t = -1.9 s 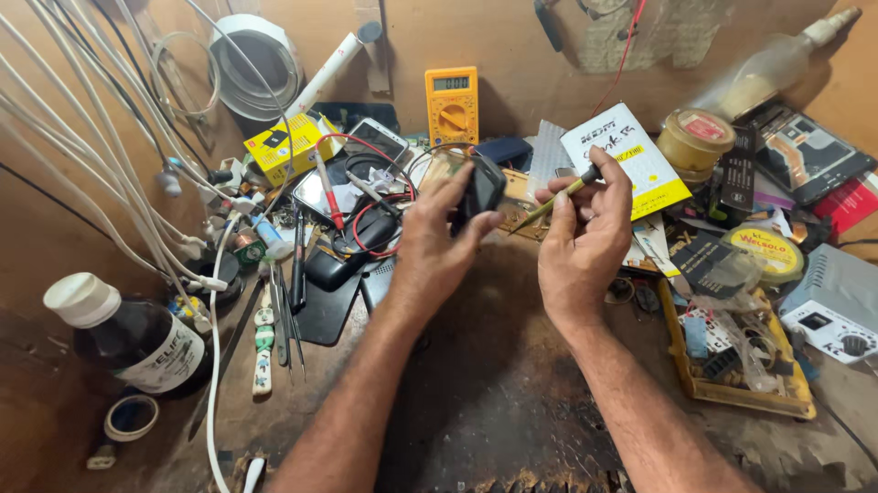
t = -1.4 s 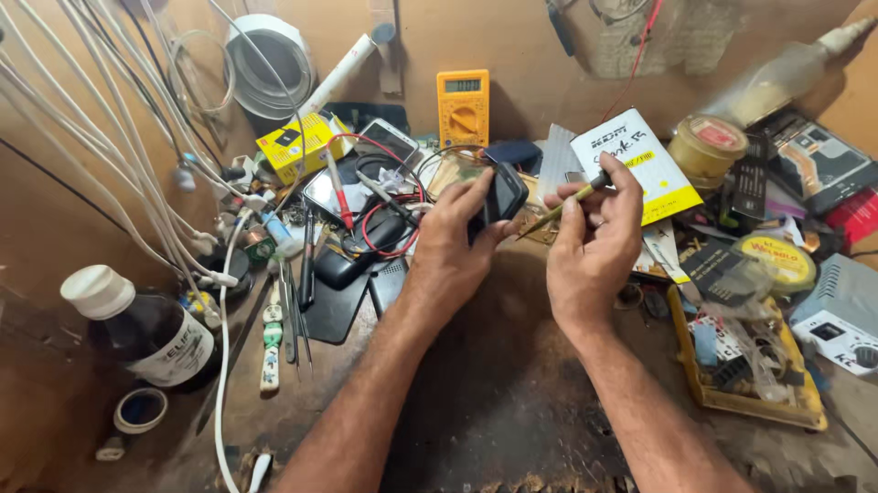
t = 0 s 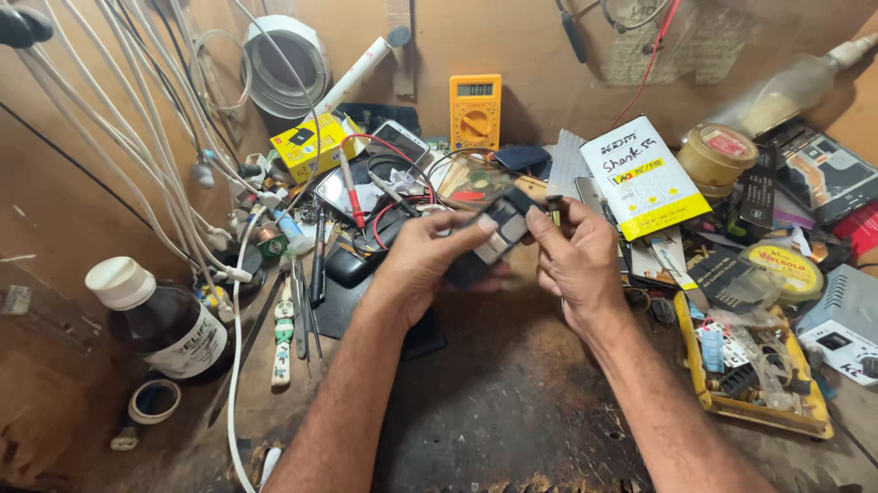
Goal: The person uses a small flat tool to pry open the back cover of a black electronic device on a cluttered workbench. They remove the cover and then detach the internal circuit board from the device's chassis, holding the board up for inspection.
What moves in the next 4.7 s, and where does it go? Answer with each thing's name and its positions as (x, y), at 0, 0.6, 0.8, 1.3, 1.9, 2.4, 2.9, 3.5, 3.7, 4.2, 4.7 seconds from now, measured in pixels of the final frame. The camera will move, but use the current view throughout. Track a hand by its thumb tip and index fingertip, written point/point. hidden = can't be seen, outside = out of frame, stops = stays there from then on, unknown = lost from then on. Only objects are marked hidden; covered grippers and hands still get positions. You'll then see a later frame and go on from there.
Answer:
black mobile phone: (494, 238) (491, 278) (490, 280) (491, 283) (488, 286) (491, 287) (492, 287) (488, 288) (490, 288) (487, 289) (482, 285)
yellow-green screwdriver with black cap: (554, 214) (590, 189) (577, 193) (534, 195) (525, 202) (531, 201) (532, 198) (518, 202) (520, 200) (563, 192) (547, 202)
left hand: (486, 228)/(492, 223) (502, 265)/(503, 223) (500, 269)/(492, 224) (502, 271)/(498, 226) (503, 275)/(506, 231) (504, 277)/(505, 230) (504, 277)/(506, 233) (504, 277)/(510, 234) (503, 279)/(508, 237) (489, 277)/(499, 238) (486, 274)/(498, 226)
right hand: (534, 213)/(528, 205) (572, 190)/(570, 192) (563, 191)/(588, 173) (525, 193)/(565, 148) (512, 200)/(550, 154) (522, 197)/(560, 153) (523, 197)/(561, 151) (506, 203)/(535, 153) (510, 208)/(537, 152) (560, 187)/(601, 140) (545, 197)/(579, 153)

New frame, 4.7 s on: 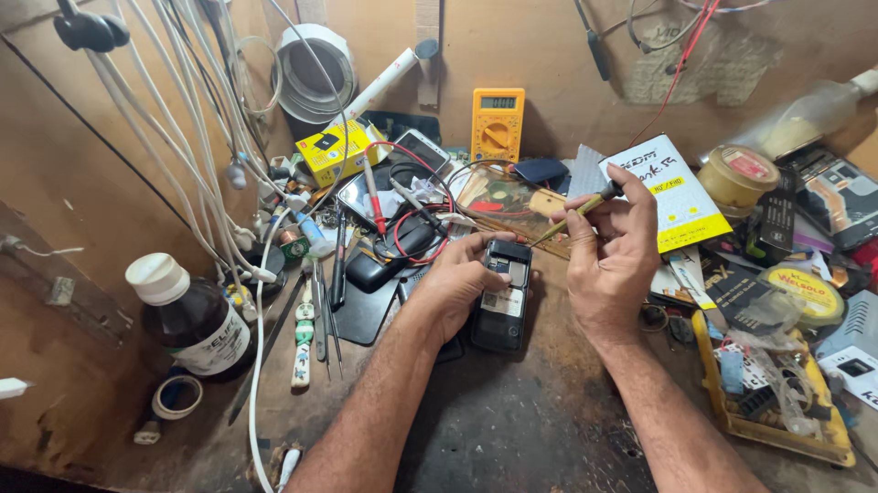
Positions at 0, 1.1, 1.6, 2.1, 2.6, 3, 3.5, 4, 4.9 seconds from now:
black mobile phone: (502, 294) (502, 296) (508, 295) (509, 289) (497, 274) (499, 276) (504, 266) (509, 262) (501, 249)
yellow-green screwdriver with black cap: (575, 215) (552, 221) (574, 217) (587, 211) (577, 252) (578, 264) (584, 269) stops
flat pry tool with yellow end: (693, 282) (693, 282) (693, 282) (693, 282) (693, 282) (693, 282) (693, 282) (688, 279) (685, 210)
left hand: (507, 283)/(520, 237) (506, 285)/(518, 240) (516, 280)/(523, 236) (513, 276)/(512, 238) (493, 250)/(483, 220) (499, 252)/(488, 224) (499, 257)/(487, 219) (507, 258)/(500, 220) (493, 245)/(486, 226)
right hand: (572, 210)/(608, 169) (528, 230)/(567, 173) (567, 212)/(597, 168) (575, 215)/(607, 184) (574, 257)/(580, 240) (584, 251)/(592, 242) (681, 289)/(708, 286) (681, 289)/(699, 288) (689, 238)/(690, 206)

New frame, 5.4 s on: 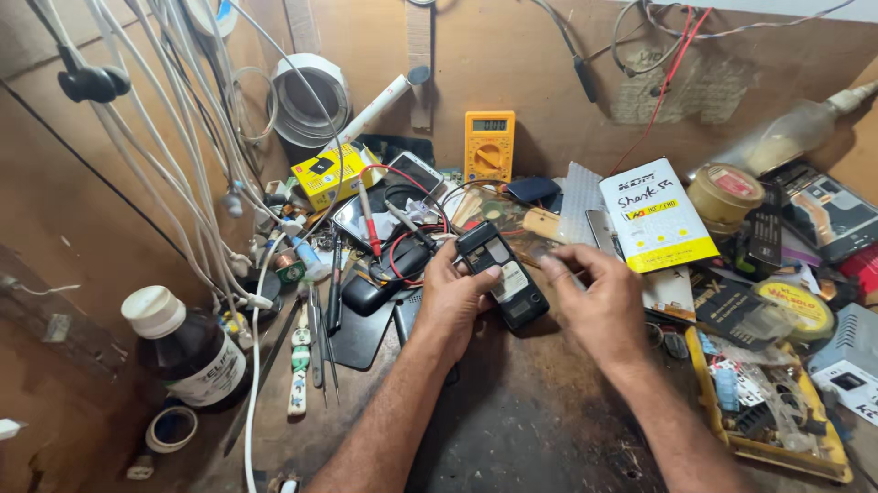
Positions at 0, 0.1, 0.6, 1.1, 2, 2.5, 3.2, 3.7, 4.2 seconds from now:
flat pry tool with yellow end: (565, 273) (559, 277) (539, 272) (528, 282) (541, 262) stops
left hand: (499, 269)/(490, 241) (498, 272)/(483, 234) (501, 274)/(482, 225) (497, 273)/(475, 225) (499, 274)/(480, 226) (498, 275)/(481, 227) (498, 276)/(481, 229) (503, 277)/(490, 228) (504, 278)/(492, 228)
right hand: (545, 260)/(547, 254) (536, 268)/(540, 252) (533, 272)/(534, 256) (523, 270)/(524, 266) (533, 261)/(536, 248) (523, 255)/(524, 237) (517, 259)/(517, 244) (527, 255)/(525, 246) (524, 248)/(525, 231)

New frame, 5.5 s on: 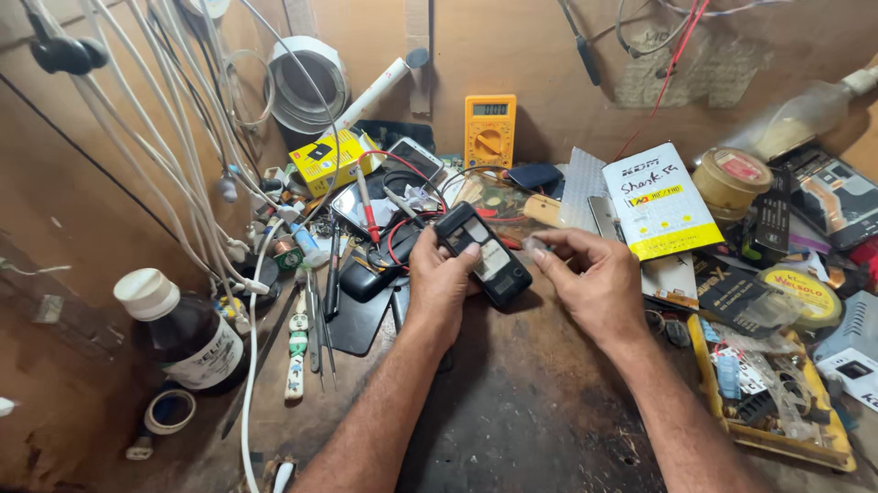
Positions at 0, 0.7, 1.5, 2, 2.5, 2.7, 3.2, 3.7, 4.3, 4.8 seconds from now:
black mobile phone: (483, 255) (475, 252) (474, 245) (506, 298) (492, 257) (486, 265) (488, 280) (490, 285) stops
flat pry tool with yellow end: (540, 251) (523, 254) (547, 276) (574, 274) (558, 314) (548, 299) (524, 263) (528, 273) (514, 268) (531, 291)
left hand: (476, 246)/(466, 222) (469, 245)/(458, 218) (468, 237)/(460, 212) (518, 261)/(518, 253) (424, 210)/(458, 204) (427, 214)/(454, 209) (447, 214)/(470, 220) (450, 218)/(472, 225) (450, 222)/(475, 231) (450, 223)/(477, 230)
right hand: (536, 253)/(536, 238) (519, 261)/(516, 239) (534, 254)/(528, 240) (538, 256)/(542, 273) (520, 263)/(511, 279) (543, 258)/(530, 263) (523, 259)/(521, 248) (507, 261)/(509, 249) (503, 262)/(503, 258) (513, 266)/(511, 264)

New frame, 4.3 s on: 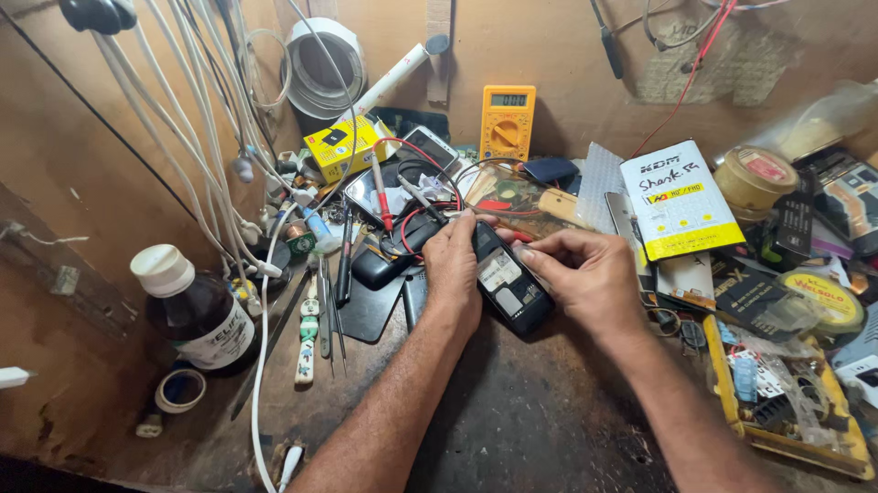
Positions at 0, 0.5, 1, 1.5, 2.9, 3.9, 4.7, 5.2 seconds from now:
black mobile phone: (510, 281) (510, 283) (509, 283) (493, 269) (495, 260) (514, 241) stops
flat pry tool with yellow end: (532, 260) (549, 284) (553, 287) (535, 270) (552, 300) (558, 262) (572, 282) (558, 254)
left hand: (467, 213)/(492, 222) (468, 213)/(495, 222) (465, 207)/(493, 223) (438, 196)/(471, 212) (436, 196)/(498, 209) (477, 206)/(523, 205) stops
right hand: (521, 254)/(522, 250) (532, 258)/(530, 257) (536, 261)/(533, 264) (529, 269)/(534, 258) (531, 268)/(538, 271) (556, 258)/(554, 247) (555, 256)/(554, 252) (560, 246)/(557, 240)

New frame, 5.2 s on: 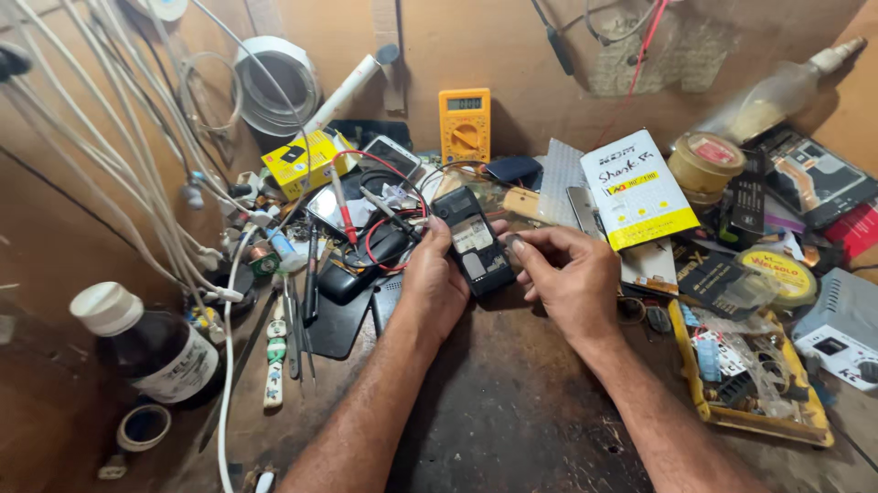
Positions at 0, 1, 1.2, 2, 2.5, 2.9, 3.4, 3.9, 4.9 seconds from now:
flat pry tool with yellow end: (517, 252) (519, 235) (515, 252) (529, 263) (537, 269) (519, 242) (526, 258) (534, 274) (538, 278)
right hand: (518, 244)/(515, 239) (526, 235)/(527, 230) (514, 247)/(514, 240) (504, 253)/(506, 257) (525, 236)/(520, 235) (515, 237)/(512, 230) (508, 243)/(504, 231) (516, 242)/(512, 244) (499, 269)/(511, 263)

